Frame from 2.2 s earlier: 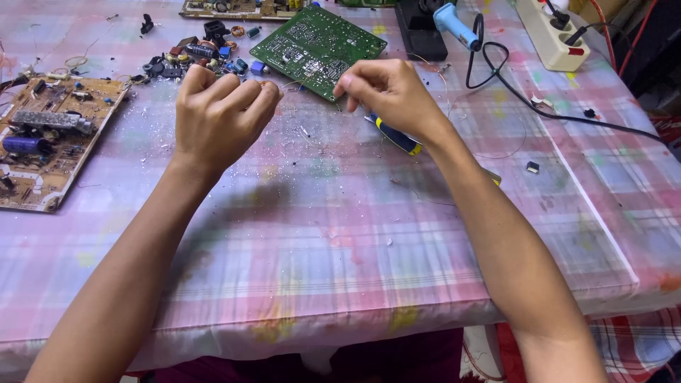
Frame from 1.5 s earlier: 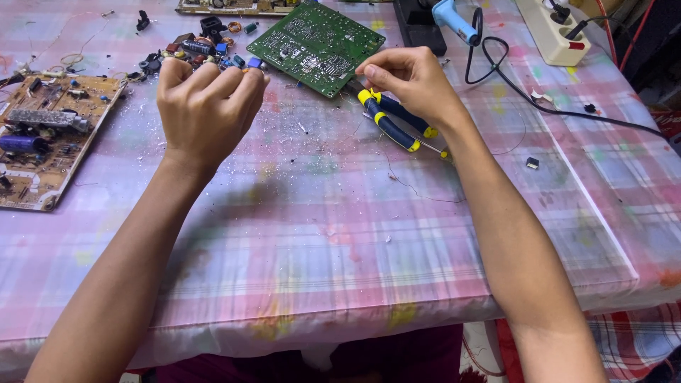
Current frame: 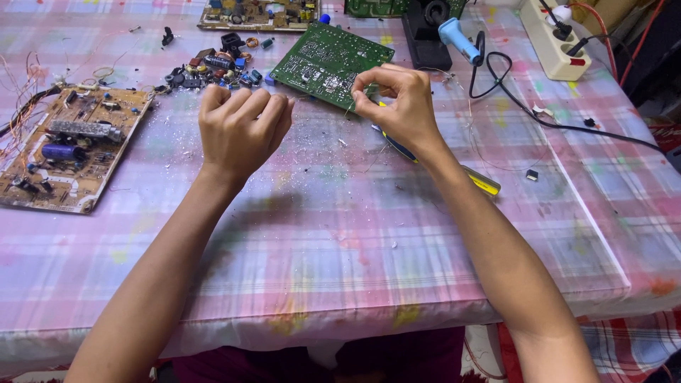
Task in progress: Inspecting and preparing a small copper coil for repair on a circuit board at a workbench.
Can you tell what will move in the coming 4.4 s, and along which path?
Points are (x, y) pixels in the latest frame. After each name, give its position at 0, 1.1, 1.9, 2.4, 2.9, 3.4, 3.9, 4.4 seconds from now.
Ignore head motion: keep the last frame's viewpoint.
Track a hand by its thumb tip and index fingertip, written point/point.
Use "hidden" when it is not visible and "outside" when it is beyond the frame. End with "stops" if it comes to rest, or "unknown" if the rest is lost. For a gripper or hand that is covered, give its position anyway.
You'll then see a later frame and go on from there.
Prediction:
small copper wire coil: (295, 100) (289, 98) (288, 96) (283, 95) (290, 90) (297, 86) (313, 94) (314, 101)
left hand: (292, 93)/(275, 112) (287, 92)/(272, 112) (286, 90)/(270, 110) (282, 87)/(269, 107) (314, 95)/(303, 112) (299, 96)/(309, 73) (306, 111)/(316, 84) (310, 112)/(325, 87)
right hand: (358, 96)/(355, 97) (334, 112)/(336, 100) (358, 93)/(358, 96) (399, 70)/(395, 72) (316, 101)/(315, 93) (317, 104)/(315, 106) (322, 102)/(330, 102) (326, 101)/(324, 94)

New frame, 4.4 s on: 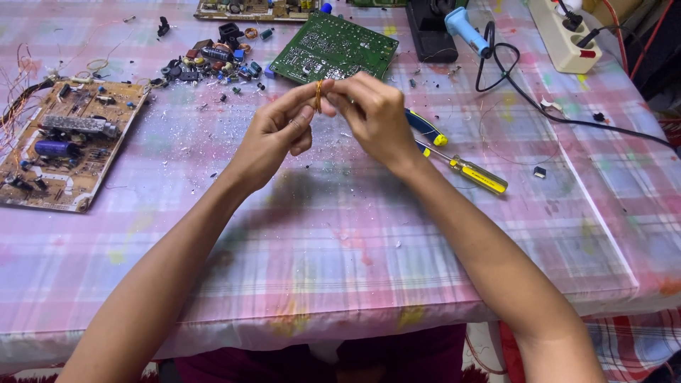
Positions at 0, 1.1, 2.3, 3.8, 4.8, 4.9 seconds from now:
small copper wire coil: (318, 96) (303, 77) (317, 107) (319, 98) (317, 109) (318, 111)
left hand: (314, 108)/(330, 81) (301, 91)/(316, 62) (315, 110)/(320, 119) (283, 84)/(280, 77) (315, 108)/(315, 105) (316, 108)/(315, 106)
right hand: (330, 95)/(329, 88) (332, 93)/(332, 96) (323, 99)/(329, 96) (330, 89)/(324, 88) (321, 103)/(314, 100) (324, 103)/(315, 100)

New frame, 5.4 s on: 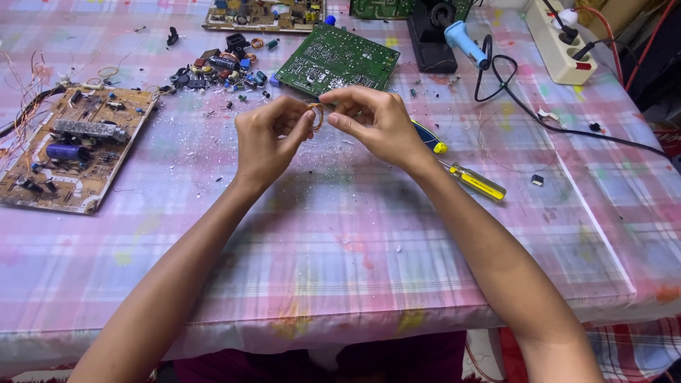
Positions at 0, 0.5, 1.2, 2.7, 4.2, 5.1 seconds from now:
small copper wire coil: (315, 117) (318, 120) (328, 129) (274, 112) (249, 123) (249, 123)
thin copper wire strand: hidden hidden hidden hidden (427, 195) (314, 111)
left hand: (311, 112)/(312, 110) (318, 116)/(317, 116) (324, 120)/(321, 106) (271, 99)/(267, 107) (357, 177)/(359, 165) (315, 110)/(299, 105)
right hand: (328, 118)/(321, 97) (330, 121)/(326, 112) (328, 128)/(324, 119) (355, 90)/(350, 76) (345, 98)/(319, 90) (316, 119)/(316, 114)

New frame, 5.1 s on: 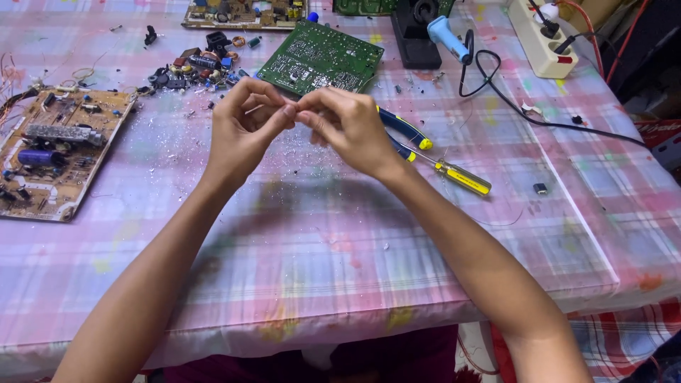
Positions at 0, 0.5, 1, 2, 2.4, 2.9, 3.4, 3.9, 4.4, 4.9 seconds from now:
thin copper wire strand: (295, 110) (310, 109) (301, 92) (319, 89) (332, 87) (317, 100) (294, 104) (296, 110) (300, 107) (305, 108)
left hand: (295, 109)/(279, 104) (300, 127)/(308, 118) (293, 112)/(289, 116) (301, 117)/(309, 72) (280, 95)/(319, 104) (312, 130)/(325, 114) (288, 102)/(285, 72) (296, 107)/(301, 84) (296, 107)/(308, 91) (301, 116)/(312, 94)
right hand: (297, 118)/(297, 113) (330, 91)/(320, 96) (330, 84)/(322, 87) (338, 79)/(338, 80) (345, 68)/(340, 70) (343, 66)/(339, 66) (308, 111)/(305, 111) (310, 122)/(307, 129) (311, 113)/(303, 119) (318, 104)/(309, 107)

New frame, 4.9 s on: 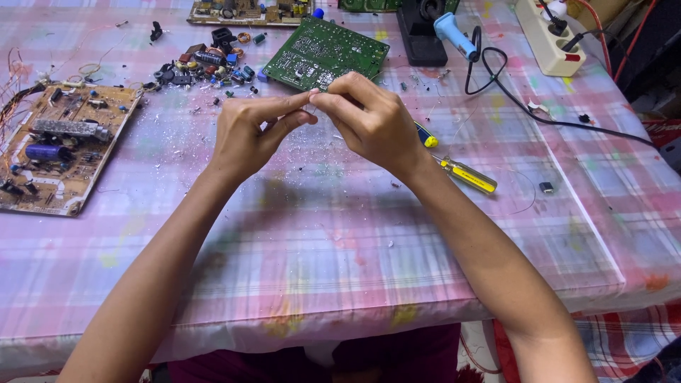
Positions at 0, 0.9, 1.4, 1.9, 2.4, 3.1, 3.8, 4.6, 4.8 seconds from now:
thin copper wire strand: (311, 104) (311, 96) (313, 89) (325, 102) (313, 95) (318, 105) (329, 113) (303, 96) (312, 98)
left hand: (306, 112)/(318, 91) (307, 105)/(314, 76) (314, 87)/(310, 56) (320, 105)/(326, 77) (305, 107)/(310, 77) (321, 120)/(324, 91) (332, 131)/(339, 100) (307, 105)/(304, 77) (313, 110)/(315, 84)
right hand: (323, 100)/(315, 103) (316, 102)/(318, 88) (319, 101)/(322, 92) (335, 112)/(333, 114) (337, 101)/(332, 107) (329, 96)/(326, 96) (336, 75)/(336, 80) (323, 102)/(323, 103) (340, 82)/(337, 85)

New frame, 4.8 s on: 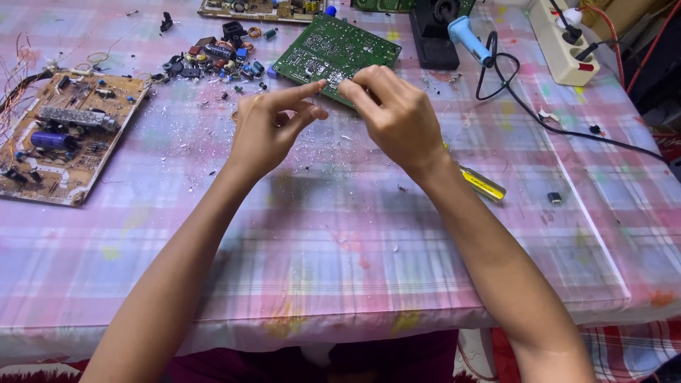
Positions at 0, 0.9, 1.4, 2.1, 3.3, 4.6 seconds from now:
thin copper wire strand: (322, 98) (326, 107) (309, 90) (334, 113) (309, 79) (337, 122)
yellow-handled screwdriver: (471, 179) (471, 179) (471, 179) (471, 179) (467, 182) (436, 201)
blue and yellow pliers: (424, 123) (424, 123) (424, 123) (424, 123) (424, 123) (398, 156)
left hand: (323, 109)/(326, 83) (325, 120)/(331, 91) (315, 102)/(312, 69) (331, 124)/(347, 99) (306, 95)/(306, 55) (339, 130)/(344, 130)
right hand: (352, 83)/(348, 85) (332, 95)/(326, 98) (318, 135)/(310, 129) (355, 76)/(354, 79) (328, 117)/(315, 93) (338, 101)/(354, 102)

